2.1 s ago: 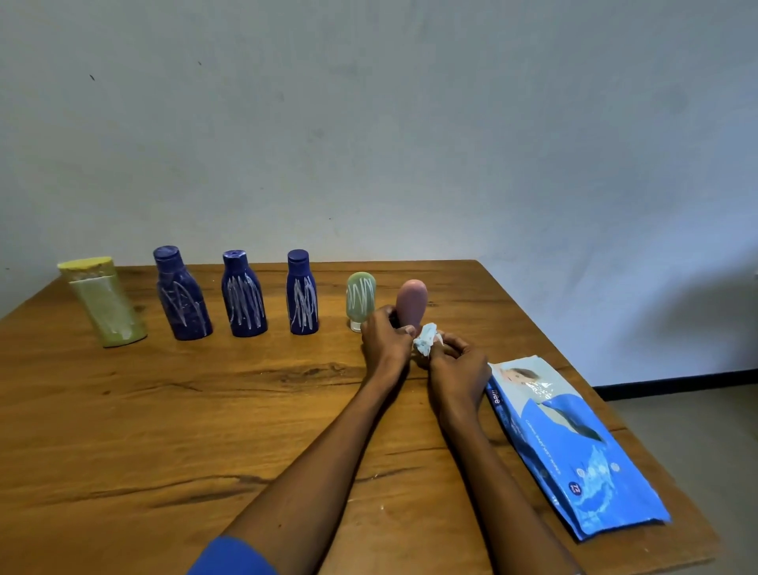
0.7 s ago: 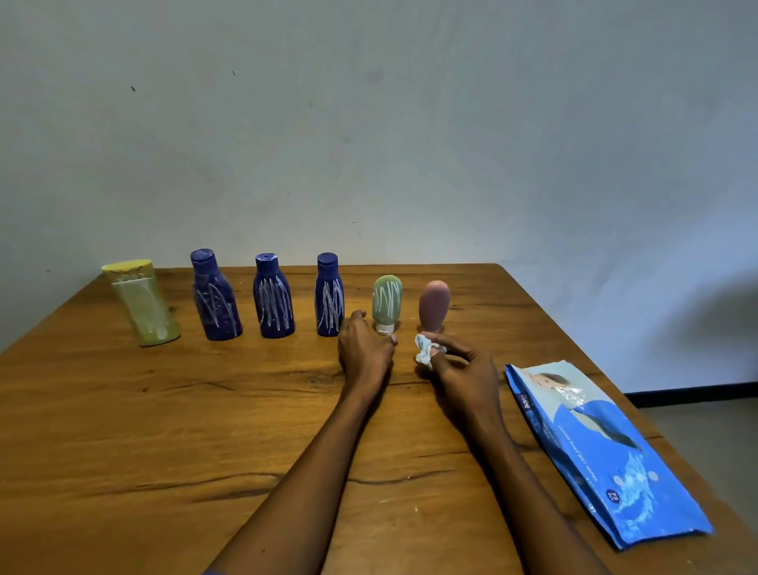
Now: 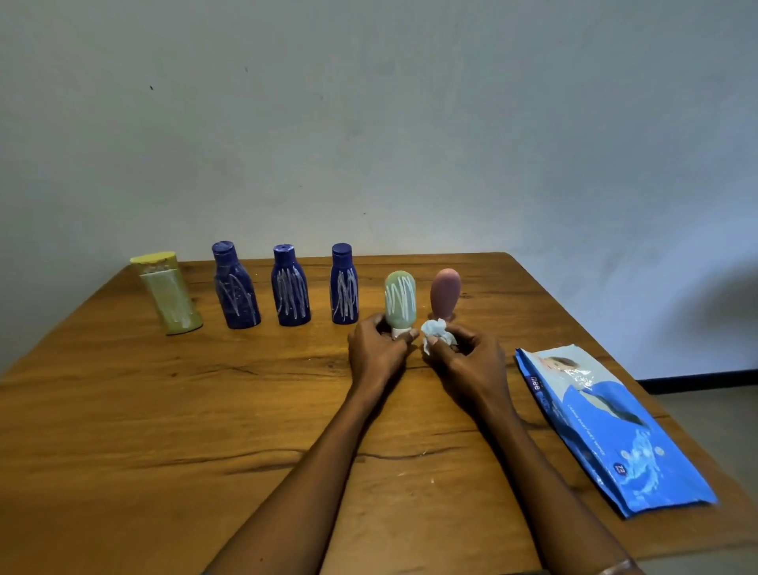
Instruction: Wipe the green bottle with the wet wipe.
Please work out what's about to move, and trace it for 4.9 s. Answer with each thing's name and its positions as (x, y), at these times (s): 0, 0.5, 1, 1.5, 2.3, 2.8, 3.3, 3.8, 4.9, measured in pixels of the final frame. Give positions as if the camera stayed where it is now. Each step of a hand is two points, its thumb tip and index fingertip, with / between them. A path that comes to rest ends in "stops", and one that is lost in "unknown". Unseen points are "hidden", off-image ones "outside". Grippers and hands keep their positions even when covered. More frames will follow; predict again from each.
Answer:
green squeeze bottle: (400, 303) (374, 353) (372, 363) (375, 365) (375, 362) (367, 350) (366, 354) (370, 357) (359, 363)
crumpled white wet wipe: (436, 333) (407, 371) (385, 399) (387, 340) (380, 325) (365, 386) (363, 365) (371, 326) (348, 324)
left hand: (415, 331)/(394, 315) (384, 385)/(374, 363) (380, 397)/(377, 375) (382, 404)/(377, 387) (383, 400)/(376, 383) (374, 395)/(369, 372) (374, 400)/(368, 379) (378, 397)/(367, 375) (371, 394)/(363, 380)
right hand: (431, 338)/(434, 319) (402, 383)/(403, 359) (390, 411)/(386, 386) (389, 340)/(394, 317) (384, 327)/(387, 307) (373, 401)/(367, 371) (375, 380)/(366, 356) (379, 334)/(378, 310) (355, 325)/(352, 306)

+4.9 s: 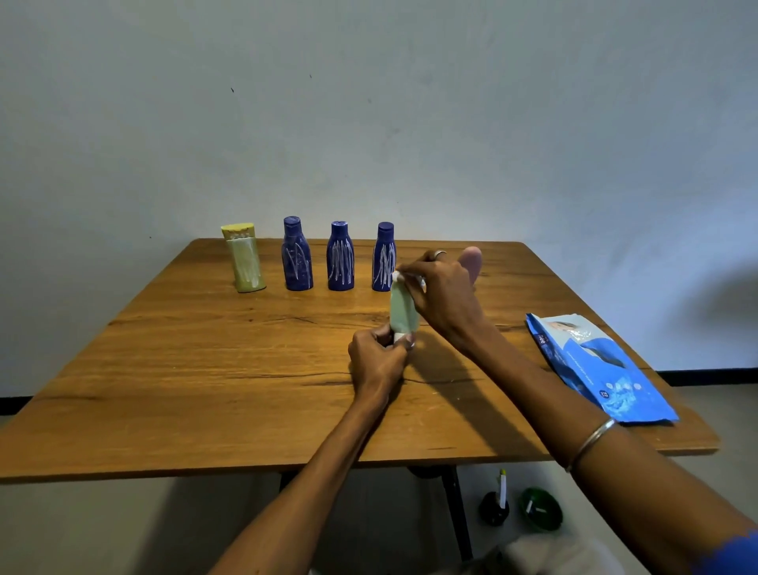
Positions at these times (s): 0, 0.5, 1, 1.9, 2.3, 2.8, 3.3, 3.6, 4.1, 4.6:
green squeeze bottle: (403, 311) (395, 328) (403, 304) (401, 305) (405, 308) (400, 307) (407, 312) (406, 312) (418, 319) (418, 320)
crumpled white wet wipe: (398, 277) (385, 312) (396, 332) (417, 328) (424, 328) (423, 329) (426, 321) (417, 326) (420, 278) (431, 288)
right hand: (404, 278)/(401, 264) (393, 329)/(385, 302) (414, 344)/(396, 332) (420, 329)/(418, 322) (426, 328)/(423, 321) (417, 329)/(419, 317) (426, 324)/(430, 307) (421, 334)/(424, 318) (425, 278)/(428, 269) (435, 296)/(437, 281)

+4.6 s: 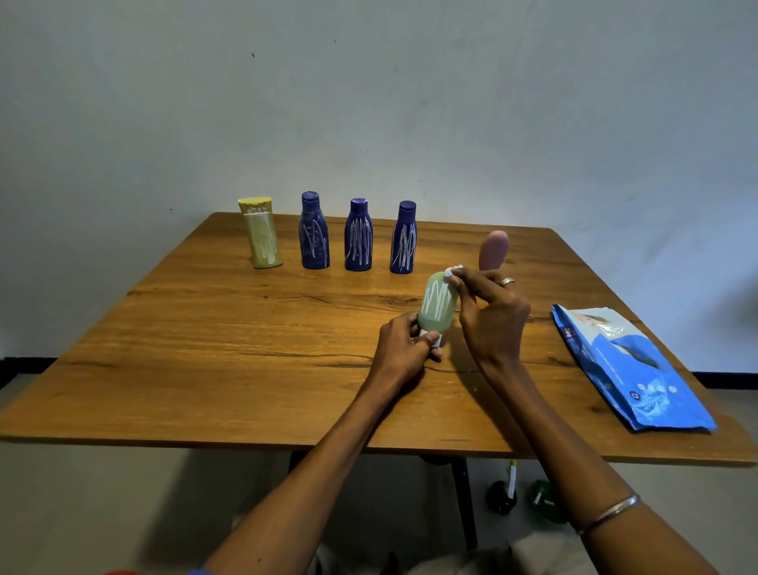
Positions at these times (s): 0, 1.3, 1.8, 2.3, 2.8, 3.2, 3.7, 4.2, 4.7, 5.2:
green squeeze bottle: (437, 306) (427, 299) (428, 303) (427, 306) (430, 294) (427, 305) (434, 281) (431, 301) (425, 296) (421, 295)
crumpled white wet wipe: (452, 273) (429, 307) (433, 271) (426, 285) (427, 277) (427, 270) (437, 268) (447, 267) (448, 309) (446, 313)
right hand: (456, 282)/(460, 265) (434, 319)/(432, 300) (438, 274)/(440, 260) (432, 300)/(431, 282) (423, 345)/(413, 313) (430, 276)/(431, 261) (408, 323)/(404, 301) (435, 263)/(438, 257) (447, 294)/(443, 293) (442, 308)/(444, 297)

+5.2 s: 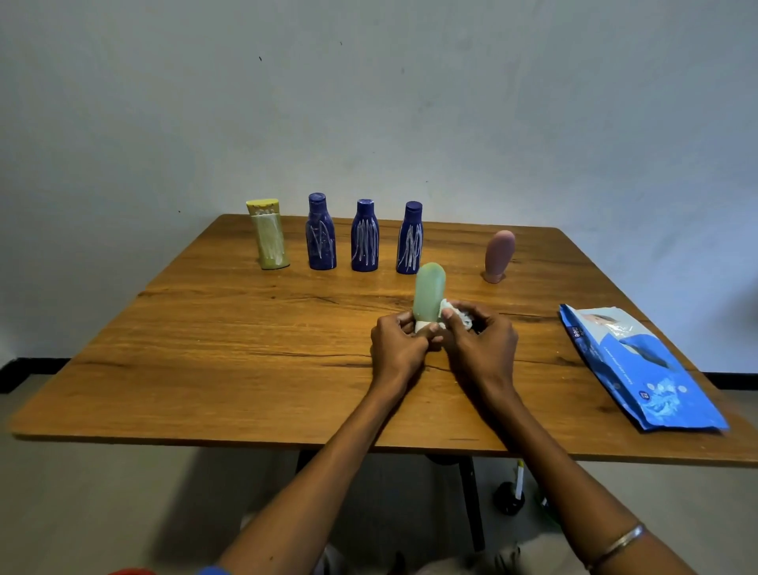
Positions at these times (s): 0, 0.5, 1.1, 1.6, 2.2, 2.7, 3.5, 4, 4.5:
crumpled white wet wipe: (454, 313) (417, 314) (453, 312) (452, 315) (450, 316) (449, 272) (422, 276) (433, 292) (444, 309)
left hand: (436, 326)/(424, 311) (430, 330)/(431, 316) (442, 321)/(433, 306) (430, 324)/(427, 310) (428, 323)/(434, 311) (429, 325)/(439, 318) (429, 327)/(440, 321) (429, 326)/(439, 321) (424, 323)/(434, 318)
right hand: (449, 307)/(451, 297) (427, 322)/(426, 305) (448, 314)/(450, 303) (450, 314)/(450, 300) (450, 312)/(450, 298) (439, 272)/(448, 256) (424, 288)/(425, 269) (437, 304)/(434, 277) (443, 310)/(441, 297)

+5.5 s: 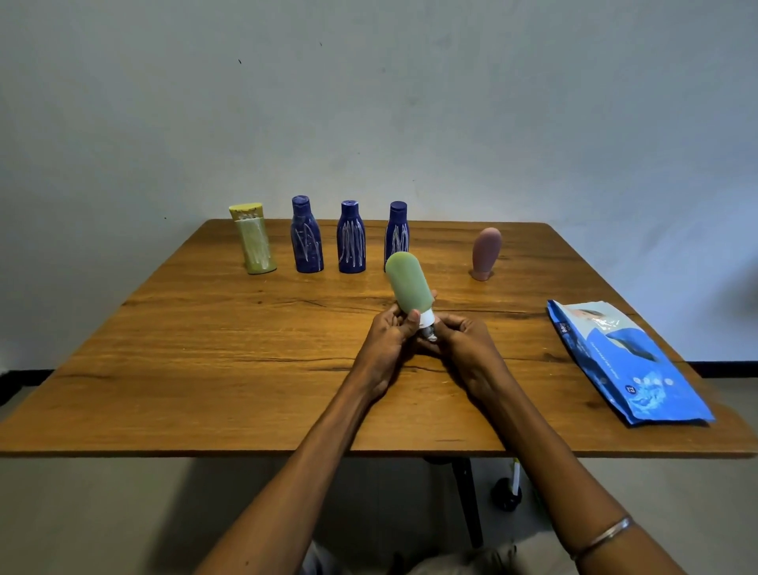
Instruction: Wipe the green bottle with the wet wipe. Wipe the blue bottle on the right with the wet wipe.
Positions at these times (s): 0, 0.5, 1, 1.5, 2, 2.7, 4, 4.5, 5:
green squeeze bottle: (410, 288) (398, 286) (412, 280) (444, 252) (447, 244) stops
crumpled white wet wipe: (429, 319) (428, 323) (447, 312) (468, 288) (470, 283) (467, 283) (460, 288) (455, 306) (453, 309)
slim dark blue bottle: (397, 232) (397, 232) (397, 232) (397, 232) (397, 232) (397, 232) (403, 244) (416, 267) (425, 280)
left hand: (419, 310)/(427, 295) (410, 312)/(417, 303) (426, 303)/(413, 292) (449, 279)/(427, 264) (450, 270)/(427, 255) (406, 273)/(374, 260) (426, 269)/(399, 264) (432, 307)/(431, 297) (426, 322)/(436, 303)
right hand: (428, 324)/(417, 319) (434, 330)/(422, 326) (458, 305)/(449, 306) (480, 280)/(478, 276) (484, 275)/(483, 270) (480, 277)/(474, 265) (456, 283)/(456, 267) (436, 311)/(443, 288) (445, 312)/(450, 295)

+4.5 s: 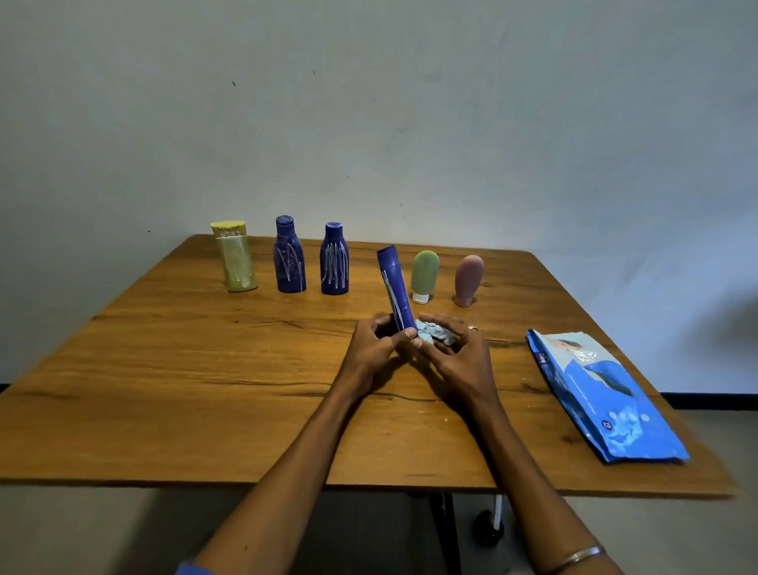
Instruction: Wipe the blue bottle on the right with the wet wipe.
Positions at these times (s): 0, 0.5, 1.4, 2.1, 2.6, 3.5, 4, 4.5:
crumpled white wet wipe: (435, 333) (432, 336) (429, 340) (431, 332) (429, 306) (419, 290) (423, 276) (414, 278)
slim dark blue bottle: (397, 292) (405, 306) (403, 305) (410, 312) (407, 315) stops
left hand: (412, 333)/(412, 323) (405, 348)/(416, 329) (395, 341)/(403, 325) (404, 351)/(405, 328) (403, 351)/(404, 326) (403, 349)/(404, 327) (405, 350)/(401, 325) (405, 348)/(394, 322)
right hand: (415, 338)/(423, 314) (424, 339)/(429, 322) (422, 338)/(425, 323) (428, 337)/(430, 320) (425, 311)/(426, 295) (413, 298)/(411, 280) (417, 281)/(417, 264) (402, 274)/(404, 261)

